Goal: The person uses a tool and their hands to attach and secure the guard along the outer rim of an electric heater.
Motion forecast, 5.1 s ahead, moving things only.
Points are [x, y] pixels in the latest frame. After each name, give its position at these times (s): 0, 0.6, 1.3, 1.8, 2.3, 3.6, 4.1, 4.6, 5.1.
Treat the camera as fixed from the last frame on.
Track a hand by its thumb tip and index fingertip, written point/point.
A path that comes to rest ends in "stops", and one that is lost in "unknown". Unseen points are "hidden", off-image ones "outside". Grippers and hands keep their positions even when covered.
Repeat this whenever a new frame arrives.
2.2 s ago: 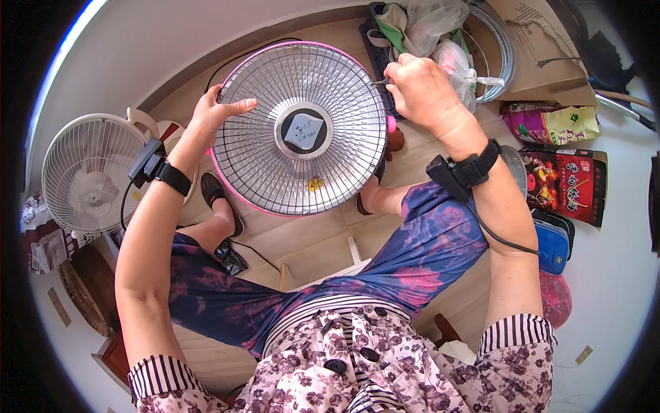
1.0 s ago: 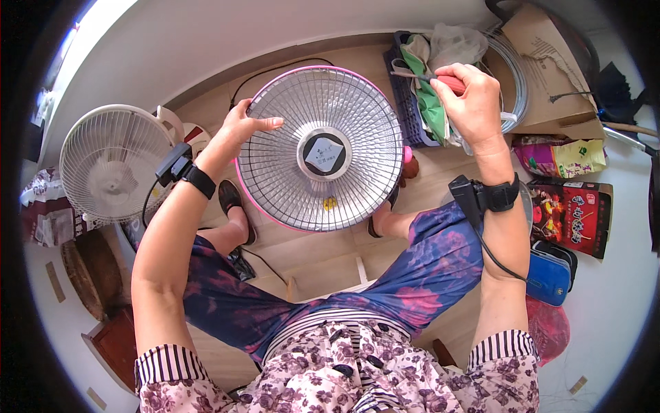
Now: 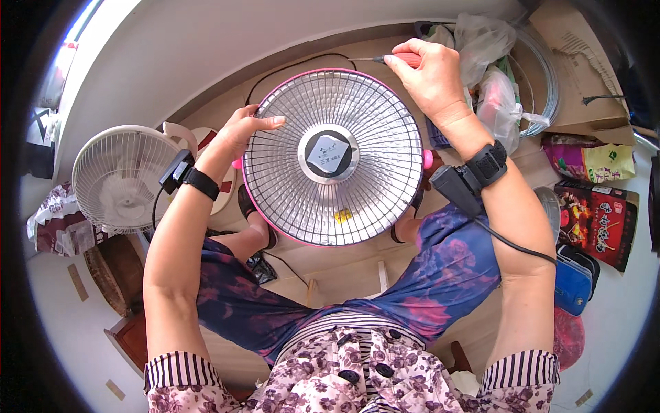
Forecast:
pink electric heater with wire guard: [332, 157] [331, 166] [329, 168] [330, 170] stops
red-handled screwdriver: [390, 60] [396, 65] [386, 69] [369, 77] [346, 82] [345, 85] [351, 82] stops
left hand: [284, 119]/[263, 110] [281, 113]/[274, 119] [284, 112]/[281, 125] [285, 118]/[267, 120] [285, 116]/[276, 124] stops
right hand: [390, 56]/[396, 53] [394, 59]/[401, 57] [382, 68]/[396, 66] [360, 73]/[373, 72] [343, 82]/[353, 77] [336, 86]/[350, 85] [341, 80]/[355, 80] stops

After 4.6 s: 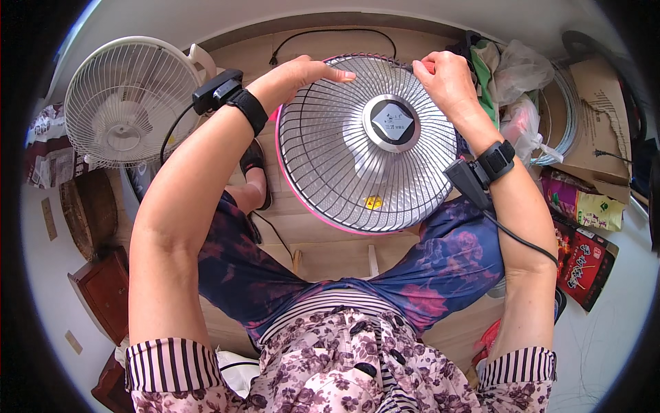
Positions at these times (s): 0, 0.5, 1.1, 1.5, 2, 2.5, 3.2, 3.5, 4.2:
left hand: [345, 78]/[320, 79] [345, 79]/[320, 79] [344, 80]/[321, 82] [343, 81]/[322, 83] [354, 82]/[322, 77] [352, 84]/[324, 81] [354, 83]/[329, 82] [355, 84]/[324, 80] [360, 87]/[334, 85]
right hand: [415, 63]/[424, 67] [416, 64]/[424, 69] [415, 66]/[426, 72] [414, 67]/[423, 72] [415, 69]/[425, 73] [417, 69]/[426, 75] [416, 71]/[424, 72] [417, 74]/[424, 73] [416, 80]/[422, 74]

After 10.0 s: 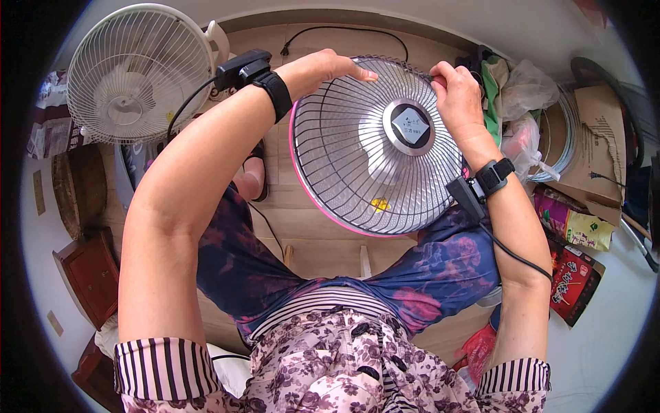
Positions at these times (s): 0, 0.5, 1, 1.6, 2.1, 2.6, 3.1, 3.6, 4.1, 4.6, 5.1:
right hand: [431, 78]/[438, 73] [427, 82]/[437, 81] [431, 71]/[443, 76] [428, 75]/[440, 74] [427, 80]/[433, 74] [424, 82]/[433, 80] [430, 76]/[447, 87] [426, 83]/[437, 74] [430, 88]/[436, 81] [436, 89]/[445, 87] [431, 88]/[440, 88]

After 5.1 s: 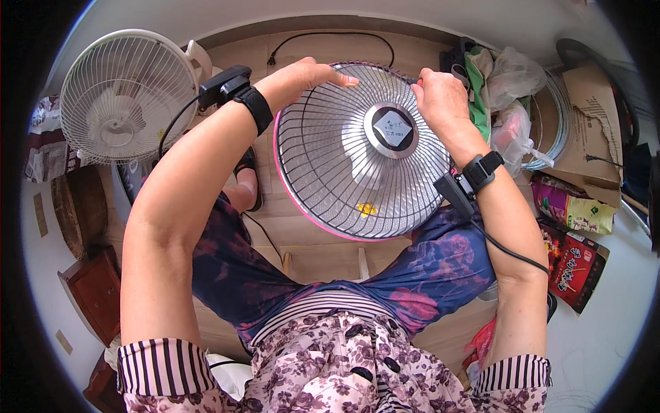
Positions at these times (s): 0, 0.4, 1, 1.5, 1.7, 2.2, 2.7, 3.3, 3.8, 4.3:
pink electric heater with wire guard: [363, 152] [363, 151] [363, 151] [362, 151] [361, 152] [364, 150] [368, 148] [367, 159] [363, 170] [361, 174]
red-handled screwdriver: [418, 82] [415, 82] [414, 82] [413, 85] [453, 83] [439, 80] [429, 73] [429, 72] [414, 69] [410, 69]
right hand: [415, 86]/[424, 85] [413, 74]/[429, 84] [417, 85]/[415, 80] [412, 87]/[430, 95] [448, 84]/[464, 99] [419, 85]/[428, 91] [407, 79]/[415, 83] [405, 83]/[417, 82] [391, 85]/[406, 81] [389, 86]/[399, 82]

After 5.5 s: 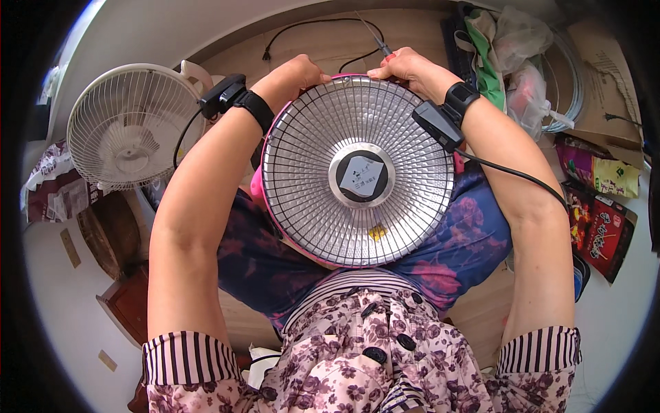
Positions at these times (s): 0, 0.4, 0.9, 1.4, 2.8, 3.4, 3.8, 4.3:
red-handled screwdriver: [387, 52] [386, 53] [381, 56] [378, 57] [402, 61] [344, 92] [360, 85] [357, 86]
left hand: [331, 76]/[321, 84] [334, 77]/[329, 84] [341, 76]/[335, 87] [341, 80]/[329, 88] [343, 82]/[326, 89] [339, 81]/[321, 89] [339, 87]/[326, 89] [343, 84]/[330, 87]
right hand: [366, 75]/[376, 70] [368, 77]/[387, 69] [369, 82]/[379, 70] [367, 86]/[379, 72] [406, 64]/[408, 54] [358, 85]/[358, 81] [374, 82]/[374, 71] [373, 86]/[369, 82]

